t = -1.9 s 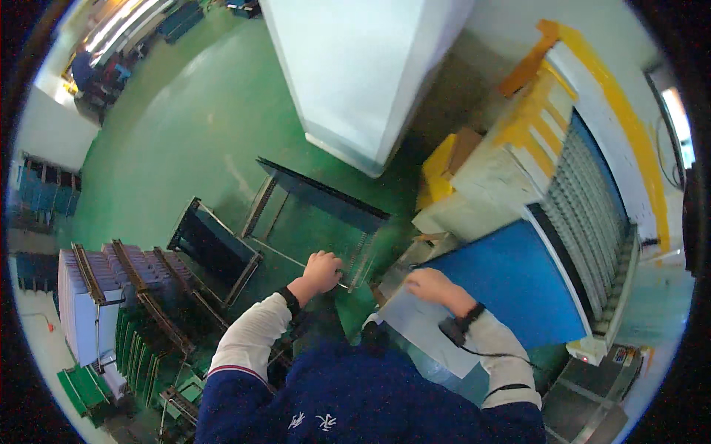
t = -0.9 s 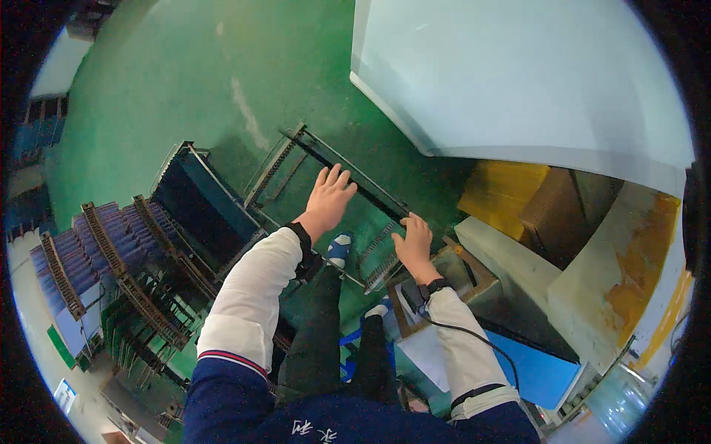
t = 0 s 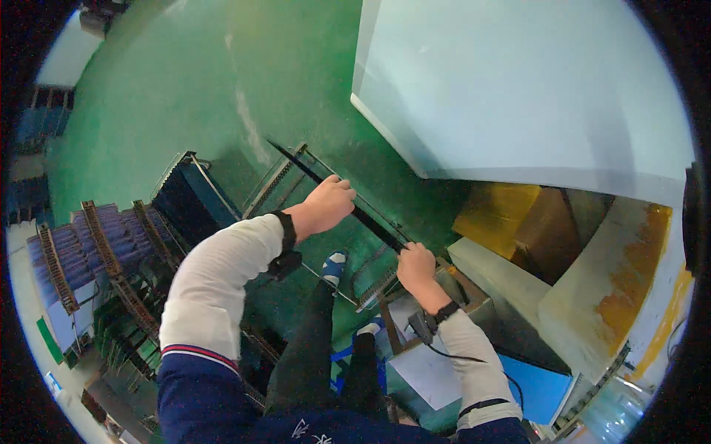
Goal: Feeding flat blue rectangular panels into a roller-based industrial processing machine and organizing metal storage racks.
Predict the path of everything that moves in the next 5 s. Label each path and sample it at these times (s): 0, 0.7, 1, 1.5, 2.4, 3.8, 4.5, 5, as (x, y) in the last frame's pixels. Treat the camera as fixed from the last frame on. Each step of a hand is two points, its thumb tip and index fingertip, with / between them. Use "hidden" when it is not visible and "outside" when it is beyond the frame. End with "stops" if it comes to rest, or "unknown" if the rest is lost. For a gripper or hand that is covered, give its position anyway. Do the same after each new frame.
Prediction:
large blue panel: (344, 200) outside outside (509, 440) (519, 434) (512, 437) (567, 435) (597, 387)
large blue panel: (345, 199) (382, 367) (443, 392) (494, 390) (509, 401) (531, 426) stops
left hand: (340, 213)/(340, 211) outside outside (510, 419)/(513, 415) (513, 400)/(539, 397) (509, 403)/(531, 399) (404, 348)/(406, 339) (379, 355)/(377, 348)
right hand: (402, 259)/(403, 258) outside outside (509, 430)/(512, 427) (520, 415)/(531, 411) (513, 427)/(522, 422) outside (568, 406)/(565, 405)

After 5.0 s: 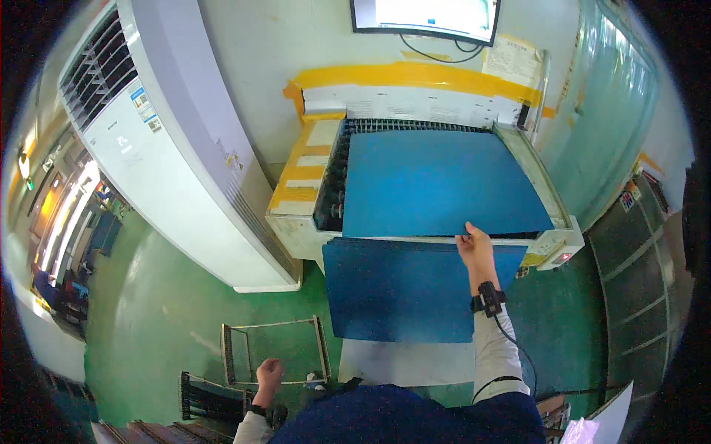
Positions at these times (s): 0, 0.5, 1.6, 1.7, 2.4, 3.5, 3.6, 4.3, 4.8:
large blue panel: (439, 183) (426, 163) (425, 157) stops
large blue panel: (411, 289) (411, 289) (411, 289) (411, 289) (412, 284) (409, 332) (415, 345) (432, 364) (488, 290)
left hand: (280, 365)/(279, 363) (278, 374)/(277, 371) (301, 343)/(300, 341) (305, 338)/(303, 336) (334, 266)/(322, 250) (305, 339)/(304, 335) (301, 351)/(301, 349) (290, 365)/(295, 369) (288, 371)/(289, 369)
right hand: (470, 223)/(470, 226) (445, 202)/(441, 208) (424, 202)/(430, 189) (427, 203)/(433, 190) (457, 272)/(459, 255) (428, 329)/(434, 325) (431, 341)/(435, 338) (470, 407)/(483, 398) (507, 367)/(502, 356)

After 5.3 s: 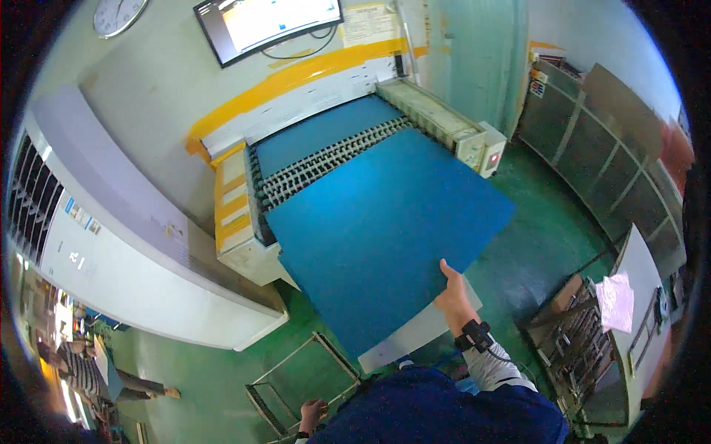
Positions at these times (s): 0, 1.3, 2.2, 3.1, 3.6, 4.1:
large blue panel: (383, 233) (345, 211) (355, 196) (353, 194) (356, 184) (383, 140)
smaller blue panel: hidden (191, 418) (241, 386) (244, 355) (259, 326) (282, 296)
white document in plastic sleeve: hidden (163, 391) (218, 382) (230, 368) (245, 337) (265, 303)
left hand: (321, 400)/(322, 400) (329, 404)/(330, 403) (260, 418)/(261, 409) (259, 403)/(265, 396) (268, 381)/(275, 375) (284, 354)/(276, 344)
right hand: (441, 258)/(434, 262) (391, 249)/(390, 253) (393, 227)/(393, 233) (377, 233)/(379, 238) (372, 228)/(372, 234) (376, 274)/(366, 280)

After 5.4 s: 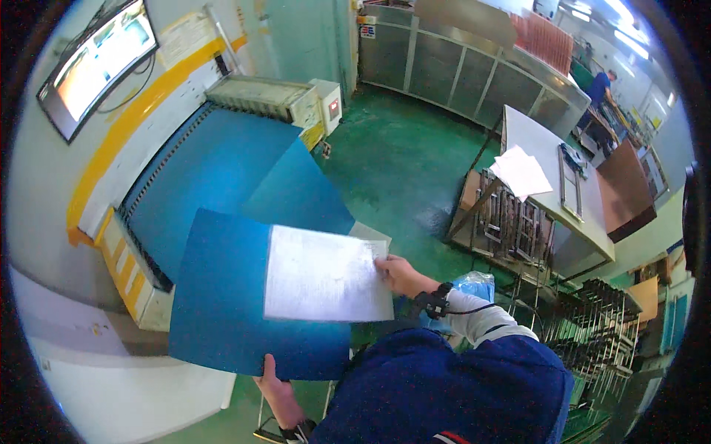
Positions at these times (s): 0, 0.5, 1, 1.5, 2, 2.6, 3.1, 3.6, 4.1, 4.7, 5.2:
smaller blue panel: (264, 297) (274, 237) (282, 223) (285, 224) (258, 253) (253, 293) (268, 251) (260, 246) (247, 255) (235, 237) (236, 227)
white document in plastic sleeve: (328, 275) (487, 166) (516, 192) (525, 180) (525, 180) hidden hidden hidden hidden hidden hidden
left hand: (268, 356)/(256, 349) (268, 290)/(257, 285) (270, 267)/(262, 267) (278, 266)/(269, 266) (278, 300)/(264, 297) (284, 335)/(282, 328) (295, 282)/(294, 274) (291, 300)/(291, 296) (285, 298)/(277, 293) (279, 282)/(284, 298) (272, 273)/(277, 266)
right hand: (376, 256)/(375, 260) (508, 194)/(505, 194) (509, 216)/(505, 216) (499, 196)/(497, 198) (371, 211)/(373, 214) (311, 215)/(313, 228) (308, 187)/(307, 186) (255, 159)/(254, 149) (211, 187)/(203, 173) (212, 182)/(204, 169) (282, 162)/(277, 158)

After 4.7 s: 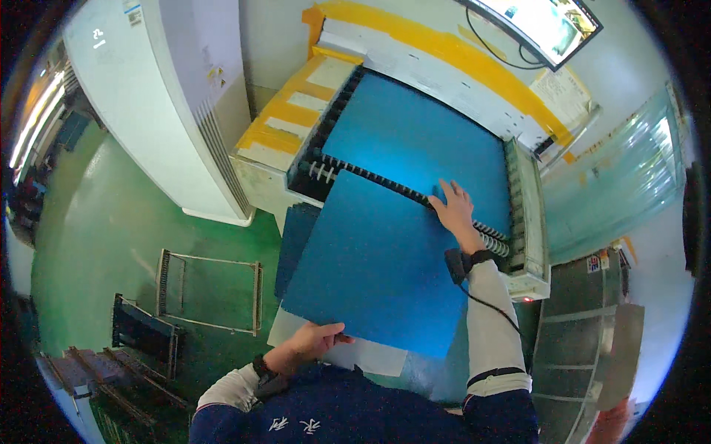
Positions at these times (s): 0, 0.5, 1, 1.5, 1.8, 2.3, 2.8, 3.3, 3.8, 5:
smaller blue panel: (380, 261) (391, 254) (391, 245) (395, 239) (397, 236) (398, 229) (400, 225) (391, 215) (403, 223) (405, 213)
left hand: (342, 326)/(326, 339) (348, 314)/(357, 314) (350, 305)/(345, 317) (358, 295)/(365, 297) (356, 291)/(360, 294) (362, 280)/(371, 279) (365, 275)/(373, 272) (358, 263)/(367, 263) (368, 267)/(376, 269) (304, 332)/(317, 324)
right hand: (432, 200)/(443, 183) (471, 288)/(474, 278) (460, 325)/(451, 321) (458, 317)/(452, 318) (459, 314)/(452, 315) (460, 310)/(453, 311) (462, 306)/(453, 310) (456, 294)/(416, 300) outside unknown

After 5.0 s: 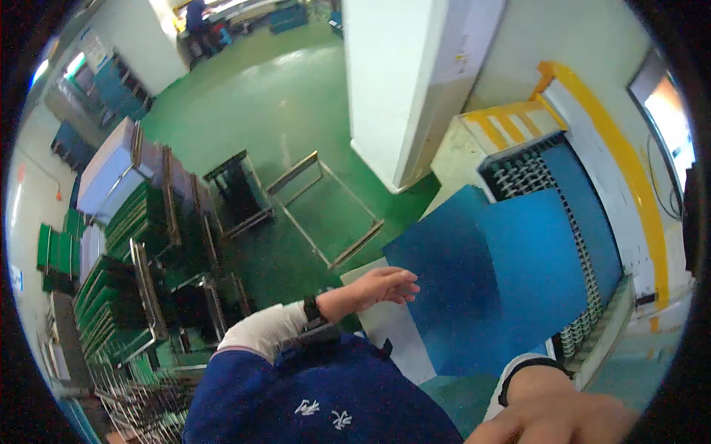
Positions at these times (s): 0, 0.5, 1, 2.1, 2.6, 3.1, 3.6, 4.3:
slotted metal rack: (325, 209) (325, 209) (325, 209) (325, 209) (319, 216) (318, 221) (327, 231) (321, 216)
left hand: (406, 269)/(416, 275) (313, 229)/(325, 236) (280, 214)/(283, 221) (317, 256)/(312, 262) (316, 264)/(321, 270) (321, 270)/(323, 273) (286, 208)/(284, 206) (284, 172)/(278, 177)

